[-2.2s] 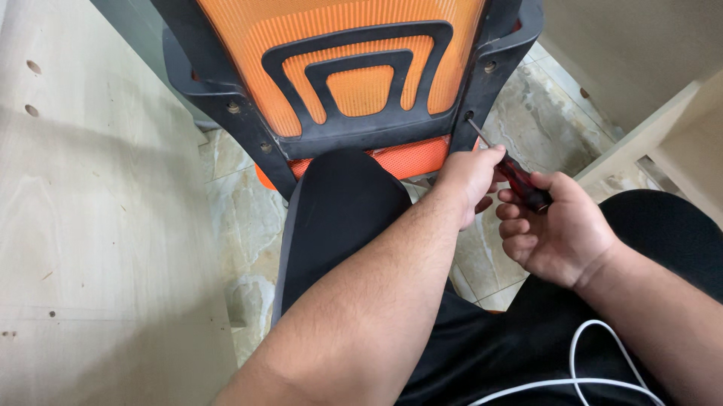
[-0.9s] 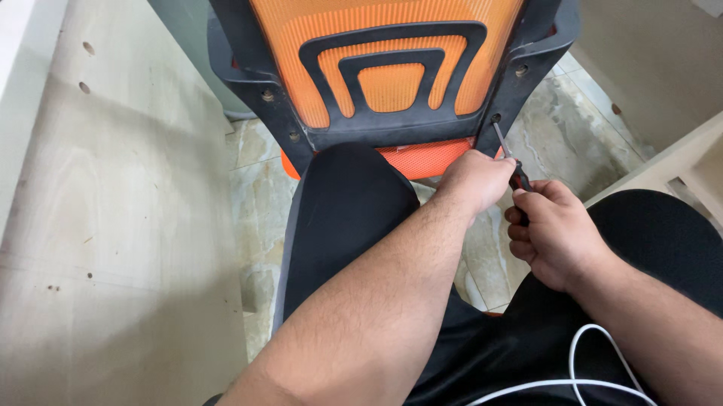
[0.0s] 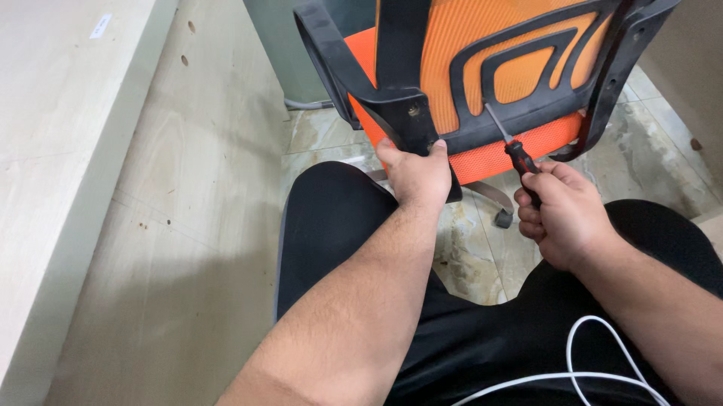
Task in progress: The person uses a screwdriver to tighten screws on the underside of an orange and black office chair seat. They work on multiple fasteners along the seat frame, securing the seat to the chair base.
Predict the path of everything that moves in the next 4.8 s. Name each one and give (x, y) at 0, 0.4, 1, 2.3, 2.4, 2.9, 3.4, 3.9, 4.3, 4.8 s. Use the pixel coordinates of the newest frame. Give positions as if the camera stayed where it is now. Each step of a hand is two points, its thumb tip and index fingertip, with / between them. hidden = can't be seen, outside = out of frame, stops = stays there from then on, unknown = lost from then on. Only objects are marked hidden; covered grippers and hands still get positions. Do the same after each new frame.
red and black screwdriver: (517, 156) (513, 155) (528, 168) (475, 163) (473, 166) (517, 167) (520, 170) (518, 167) (516, 170) (504, 166)
orange and black office chair: (480, 90) (474, 92) (470, 88) (468, 87) (467, 91) (465, 86) stops
left hand: (439, 143)/(387, 140) (455, 139)/(413, 142) (463, 134)/(435, 138) (494, 182)/(482, 185) (492, 188)/(485, 183) (495, 162)/(501, 155) (496, 143)/(502, 156) (496, 142)/(502, 158) (488, 139)/(494, 153) (482, 129)/(478, 158)
right hand: (528, 176)/(528, 175) (542, 173)/(535, 172) (566, 185)/(552, 184) (517, 182)/(481, 160) (515, 186)/(480, 161) (556, 190)/(529, 184) (552, 192)/(530, 183) (553, 189)/(532, 182) (553, 182)/(534, 191) (526, 184)/(515, 182)

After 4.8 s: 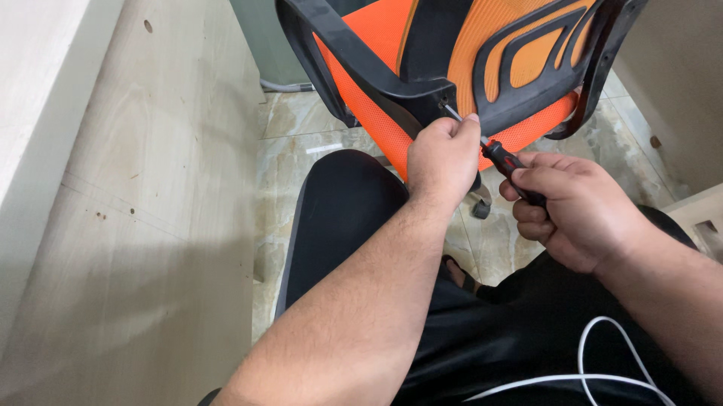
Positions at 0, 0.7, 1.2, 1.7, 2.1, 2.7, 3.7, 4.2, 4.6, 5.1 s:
red and black screwdriver: (498, 156) (499, 154) (497, 155) (501, 155) (503, 157) (514, 157) stops
left hand: (475, 118)/(470, 148) (430, 104)/(403, 125) (432, 103)/(401, 123) (438, 101)/(408, 120) (432, 90)/(412, 110) (437, 91)/(407, 114) (432, 86)/(405, 119) (433, 86)/(403, 120) (430, 82)/(399, 113) (417, 84)/(396, 103)
right hand: (521, 174)/(510, 173) (528, 158)/(503, 166) (525, 166)/(511, 174) (515, 171)/(494, 165) (526, 157)/(513, 171) (548, 150)/(515, 166) (533, 149)/(521, 162) (538, 163)/(529, 166) (547, 167)/(524, 179) (531, 169)/(533, 163)

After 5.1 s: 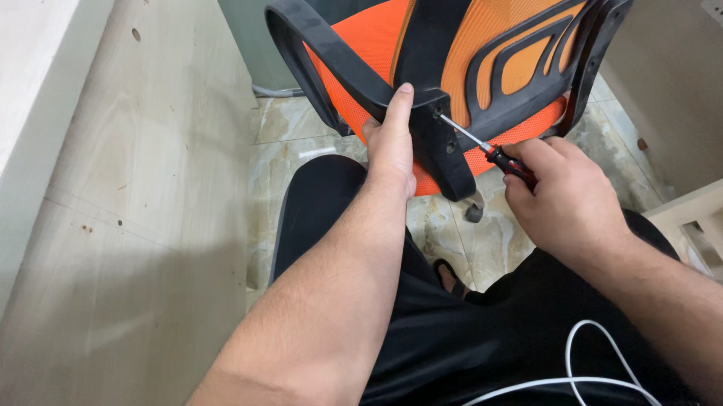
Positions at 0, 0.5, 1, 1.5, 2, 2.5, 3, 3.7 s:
left hand: (408, 88)/(388, 107) (411, 86)/(386, 109) (413, 88)/(387, 108) (411, 87)/(385, 108) (411, 87)/(385, 109) (441, 105)/(399, 124) (405, 89)/(388, 124) (414, 87)/(385, 123)
right hand: (519, 169)/(521, 164) (511, 167)/(505, 163) (509, 179)/(506, 177) (504, 192)/(502, 182) (501, 186)/(500, 175) (524, 160)/(512, 169) (518, 174)/(529, 167) (515, 162)/(511, 174)

